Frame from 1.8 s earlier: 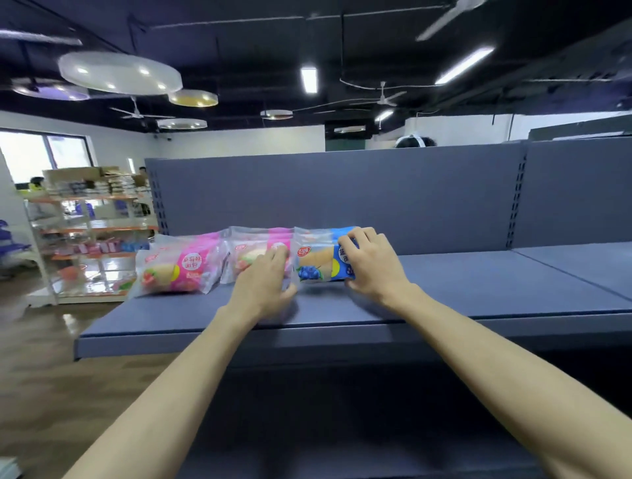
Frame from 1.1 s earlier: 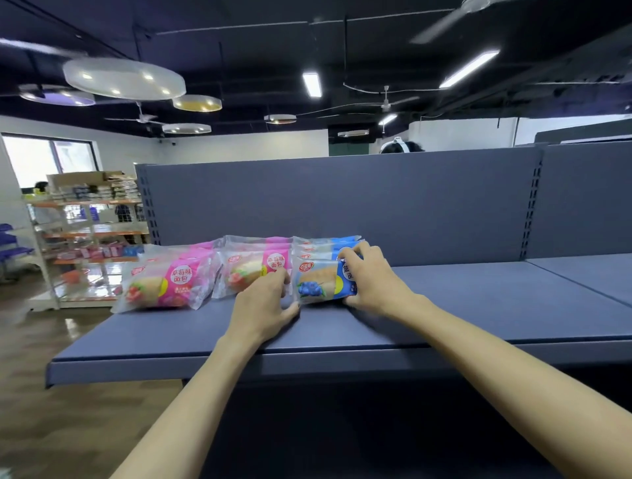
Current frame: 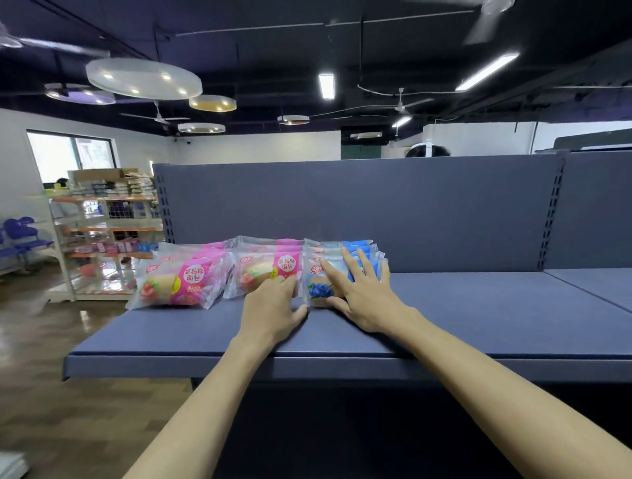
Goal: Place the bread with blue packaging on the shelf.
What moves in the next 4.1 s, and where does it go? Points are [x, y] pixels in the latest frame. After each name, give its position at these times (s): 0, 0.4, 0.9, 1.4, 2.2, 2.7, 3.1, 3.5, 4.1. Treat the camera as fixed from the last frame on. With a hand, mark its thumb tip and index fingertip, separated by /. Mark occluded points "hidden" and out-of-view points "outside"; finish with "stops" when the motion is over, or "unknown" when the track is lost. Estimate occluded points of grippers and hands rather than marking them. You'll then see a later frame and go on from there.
left hand: [308, 301]/[292, 296] [280, 309]/[275, 292] [227, 369]/[224, 350] outside outside outside outside outside outside
right hand: [325, 293]/[324, 258] [330, 297]/[330, 264] [260, 372]/[267, 335] outside outside outside outside outside outside

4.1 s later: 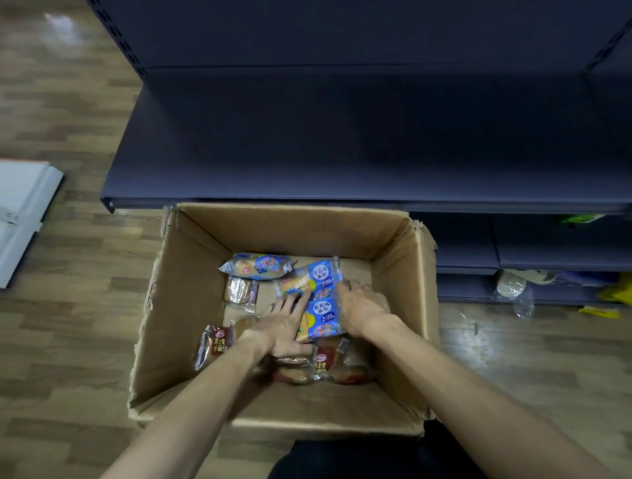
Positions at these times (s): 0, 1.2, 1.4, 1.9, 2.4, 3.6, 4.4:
blue packaged bread: [310, 320] [265, 261] [227, 237] outside hidden outside outside
left hand: [317, 348]/[308, 285] [248, 293]/[250, 212] [205, 270]/[212, 170] unknown
right hand: [341, 315]/[340, 282] [304, 273]/[312, 218] [266, 264]/[276, 163] unknown

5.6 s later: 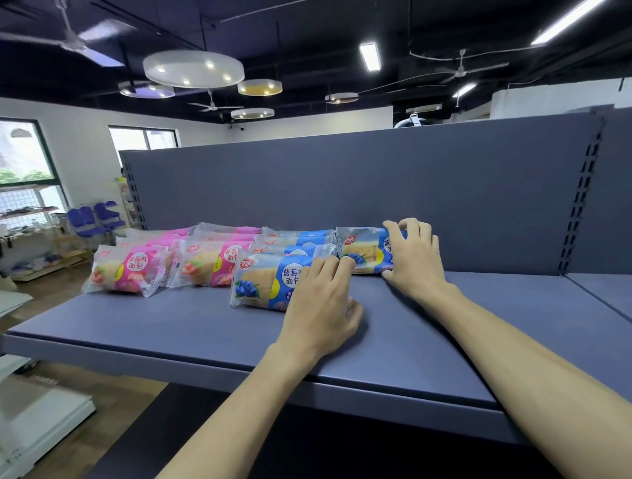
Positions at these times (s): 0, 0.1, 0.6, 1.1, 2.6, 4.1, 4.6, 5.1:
left hand: [349, 301]/[348, 278] [348, 302]/[348, 277] [351, 301]/[350, 274] [354, 301]/[351, 283] outside outside outside outside
right hand: [389, 271]/[389, 232] [386, 268]/[383, 239] [379, 276]/[363, 269] [387, 262]/[379, 243] outside outside outside outside

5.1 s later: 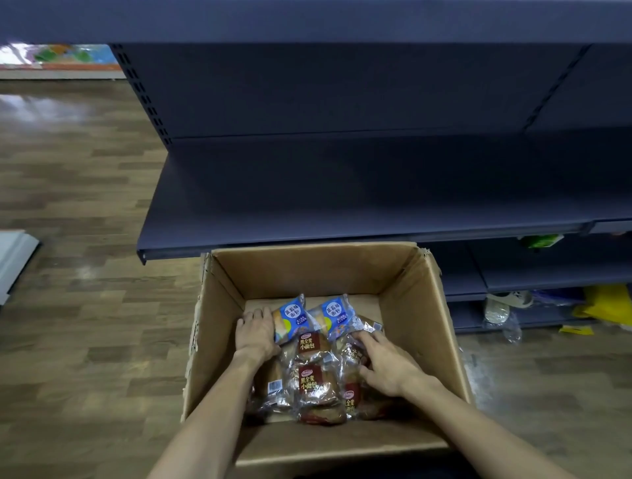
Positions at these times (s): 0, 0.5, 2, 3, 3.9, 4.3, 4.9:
blue packaged bread: [283, 321] [284, 316] outside outside outside outside outside
left hand: [281, 349]/[267, 312] [271, 344]/[265, 300] [378, 61]/outside outside outside outside outside
right hand: [355, 364]/[353, 330] [336, 364]/[336, 329] [482, 46]/outside outside outside outside outside

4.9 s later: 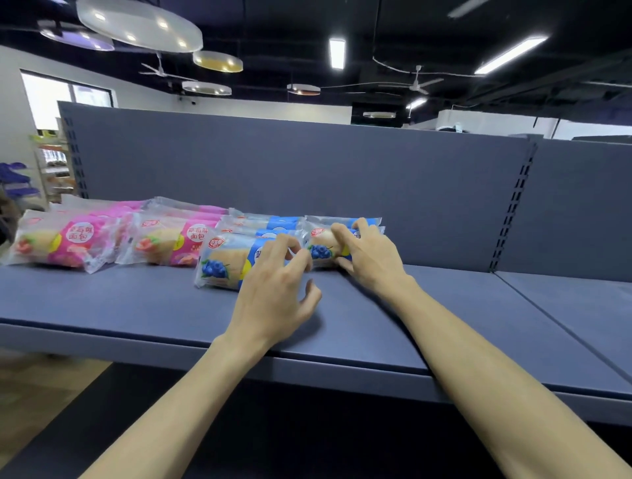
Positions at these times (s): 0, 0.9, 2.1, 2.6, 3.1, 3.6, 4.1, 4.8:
blue packaged bread: [334, 245] [333, 241] [349, 245] stops
left hand: [310, 281]/[304, 271] [310, 285]/[305, 274] [231, 278]/[238, 244] [51, 330]/[87, 254] outside outside outside outside
right hand: [340, 258]/[340, 232] [338, 262]/[327, 246] [289, 280]/[288, 238] [109, 305]/[108, 244] outside outside outside outside

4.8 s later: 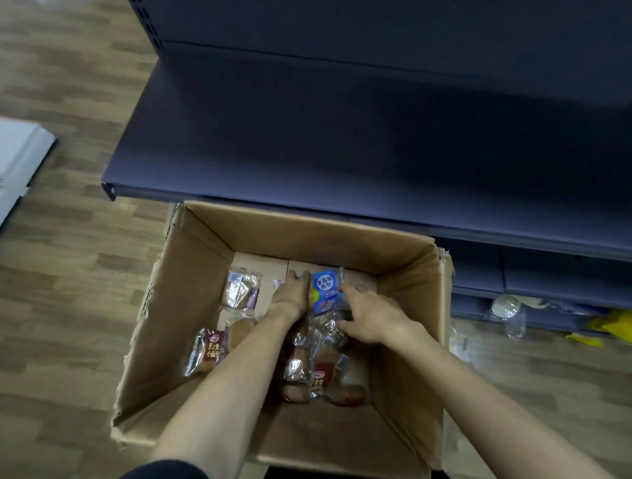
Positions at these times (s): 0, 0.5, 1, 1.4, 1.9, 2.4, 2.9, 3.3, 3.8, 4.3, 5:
blue packaged bread: [316, 291] [318, 291] [320, 291] [320, 285] [320, 281] [327, 196] hidden hidden hidden outside outside
left hand: [301, 298]/[307, 280] [314, 317]/[304, 277] [308, 313]/[301, 275] [294, 296]/[300, 265] [291, 305]/[291, 249] [298, 241]/[261, 115] unknown
right hand: [331, 319]/[339, 278] [327, 317]/[332, 285] [332, 317]/[336, 291] [334, 315]/[341, 280] [326, 313]/[336, 245] [366, 245]/[372, 127] unknown

